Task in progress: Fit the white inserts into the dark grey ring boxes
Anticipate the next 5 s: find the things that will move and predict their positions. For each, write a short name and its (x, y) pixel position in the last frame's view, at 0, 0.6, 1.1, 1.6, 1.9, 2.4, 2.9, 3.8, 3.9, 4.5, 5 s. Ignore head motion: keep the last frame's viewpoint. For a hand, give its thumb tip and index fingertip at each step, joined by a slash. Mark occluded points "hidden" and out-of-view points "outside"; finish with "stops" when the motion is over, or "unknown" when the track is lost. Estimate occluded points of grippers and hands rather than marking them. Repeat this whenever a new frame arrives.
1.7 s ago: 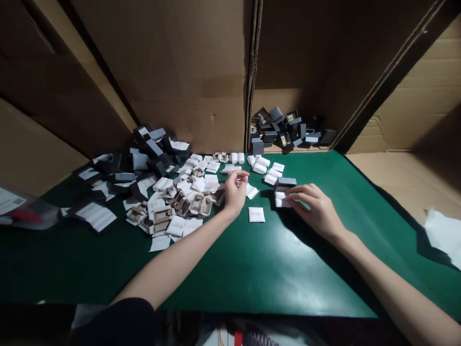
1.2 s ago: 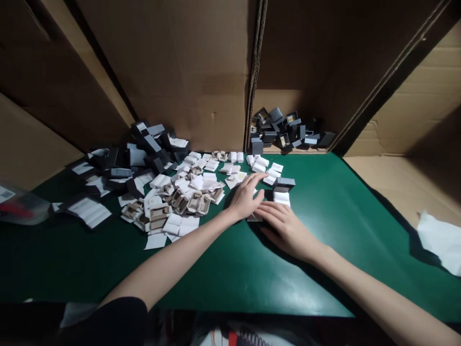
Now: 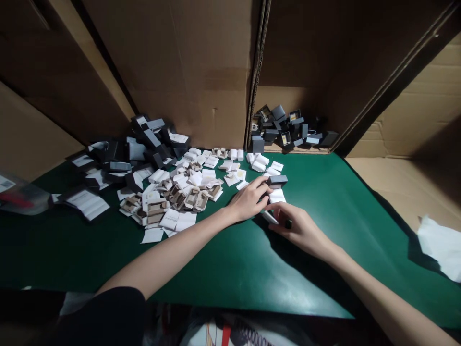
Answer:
dark grey ring box: (277, 189) (275, 190) (278, 195) (281, 200) (281, 201) (282, 205) (283, 207) (284, 207) (283, 207) (274, 213) (255, 208)
flat white lid insert: (269, 217) (291, 188) (286, 192) (283, 191) (281, 193) (278, 197) (280, 199) hidden hidden (275, 199) hidden
left hand: (269, 198)/(274, 194) (272, 204)/(273, 190) (277, 210)/(276, 193) (283, 218)/(276, 184) (282, 218)/(278, 185) (285, 221)/(283, 193) (287, 222)/(283, 196) (284, 219)/(284, 199) (284, 219)/(284, 199) (271, 202)/(276, 190) (252, 204)/(257, 194)
right hand: (270, 225)/(265, 215) (295, 193)/(294, 188) (294, 193)/(293, 189) (289, 191)/(290, 185) (288, 192)/(293, 193) (284, 195)/(293, 194) (286, 195)/(288, 191) (287, 197)/(286, 194) (286, 197)/(286, 192) (277, 201)/(274, 197) (267, 205)/(267, 194)

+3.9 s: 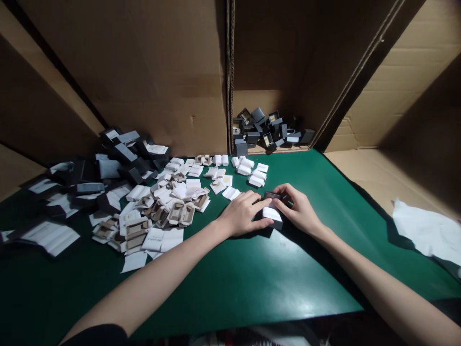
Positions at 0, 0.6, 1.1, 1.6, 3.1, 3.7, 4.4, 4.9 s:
dark grey ring box: (272, 210) (264, 217) (245, 215) (187, 197) hidden hidden hidden hidden
white ridged ring cushion insert: (257, 178) (257, 178) (257, 178) (257, 178) (257, 178) (265, 184) (255, 188) (261, 190)
left hand: (274, 223)/(272, 202) (260, 207)/(263, 194) (241, 211)/(246, 201) (188, 190)/(187, 181) (260, 226)/(260, 193) (260, 201)/(266, 191) (246, 193)/(253, 181) (253, 191)/(259, 186)
right hand: (274, 200)/(273, 195) (266, 205)/(262, 201) (256, 211)/(254, 200) (260, 211)/(256, 211) (264, 197)/(258, 202) (281, 158)/(274, 144) (278, 189)/(273, 189) (275, 189)/(271, 188)

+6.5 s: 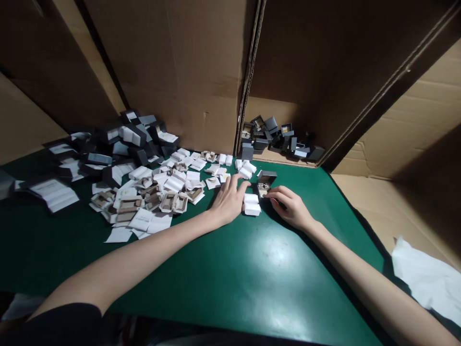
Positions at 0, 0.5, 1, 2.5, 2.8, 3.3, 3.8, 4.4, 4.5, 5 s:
flat white lid insert: hidden (238, 190) (236, 185) (280, 184) (268, 192) (263, 193) (263, 190) (262, 187) stops
left hand: (237, 197)/(249, 186) (236, 184)/(242, 175) (236, 185)/(244, 175) (258, 208)/(269, 195) (257, 209)/(262, 202) (257, 209)/(262, 196) (256, 207)/(260, 198) stops
right hand: (273, 201)/(265, 198) (274, 202)/(265, 199) (276, 203)/(266, 202) (284, 188)/(287, 189) (277, 196)/(272, 196) (275, 202)/(267, 201) (277, 198)/(267, 200) (277, 199)/(262, 197) (276, 199)/(262, 197) (274, 199)/(263, 194)

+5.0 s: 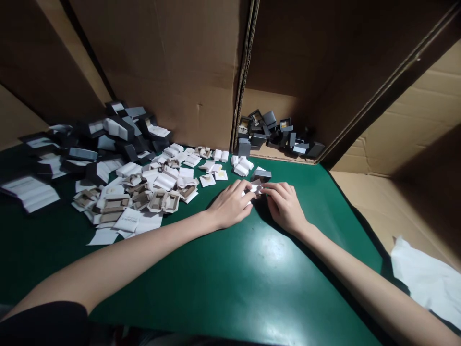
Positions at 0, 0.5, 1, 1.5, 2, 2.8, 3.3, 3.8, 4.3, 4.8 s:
white ridged ring cushion insert: hidden hidden hidden hidden hidden hidden hidden (243, 201) (245, 202) (254, 213)
left hand: (250, 205)/(255, 200) (251, 206)/(258, 201) (252, 207)/(256, 203) (252, 208)/(253, 205) (251, 207)/(251, 205) (251, 207)/(254, 202) (251, 206)/(260, 194) (249, 200)/(252, 184) (250, 209)/(255, 188) (259, 223)/(269, 201)
right hand: (271, 198)/(259, 193) (272, 202)/(256, 190) (271, 201)/(258, 190) (270, 200)/(258, 190) (268, 203)/(256, 197) (271, 203)/(255, 192) (270, 202)/(255, 192) (269, 202)/(262, 198) (268, 201)/(266, 200) (258, 223)/(256, 209)

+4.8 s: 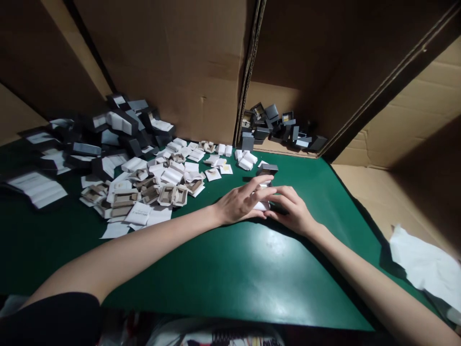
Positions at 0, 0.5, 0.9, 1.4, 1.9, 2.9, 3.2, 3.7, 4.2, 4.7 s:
dark grey ring box: (267, 175) (267, 175) (267, 174) (269, 178) (269, 181) (271, 186) stops
white ridged ring cushion insert: (261, 204) (263, 212) (277, 187) (274, 184) (265, 189) (262, 193) (261, 193) (260, 195) (262, 191) (267, 194)
left hand: (266, 214)/(277, 192) (270, 224)/(279, 200) (260, 197)/(266, 186) (255, 197)/(262, 195) (257, 196)/(263, 185) (260, 197)/(261, 194) (261, 196)/(261, 192) (261, 196)/(261, 196) (265, 196)/(262, 199) (265, 196)/(265, 198)
right hand: (265, 214)/(263, 201) (267, 220)/(264, 207) (282, 197)/(284, 187) (278, 194)/(277, 184) (271, 198)/(268, 189) (274, 197)/(267, 192) (273, 195)/(269, 192) stops

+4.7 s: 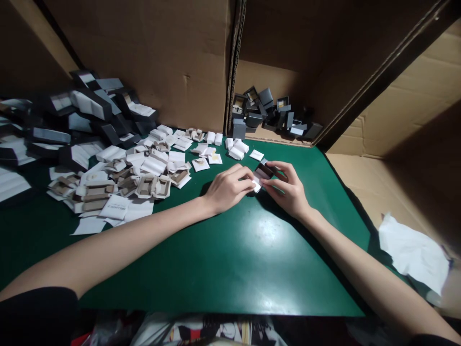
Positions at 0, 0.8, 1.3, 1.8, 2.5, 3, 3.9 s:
left hand: (253, 187)/(255, 190) (256, 189)/(256, 192) (256, 194)/(262, 198) (260, 198)/(263, 182) (253, 200)/(254, 183) (250, 198)/(256, 193) unknown
right hand: (266, 185)/(261, 185) (266, 185)/(259, 183) (262, 184)/(261, 178) (263, 180)/(259, 178) (263, 184)/(260, 184) (260, 184)/(259, 185) (200, 173)/(198, 177)

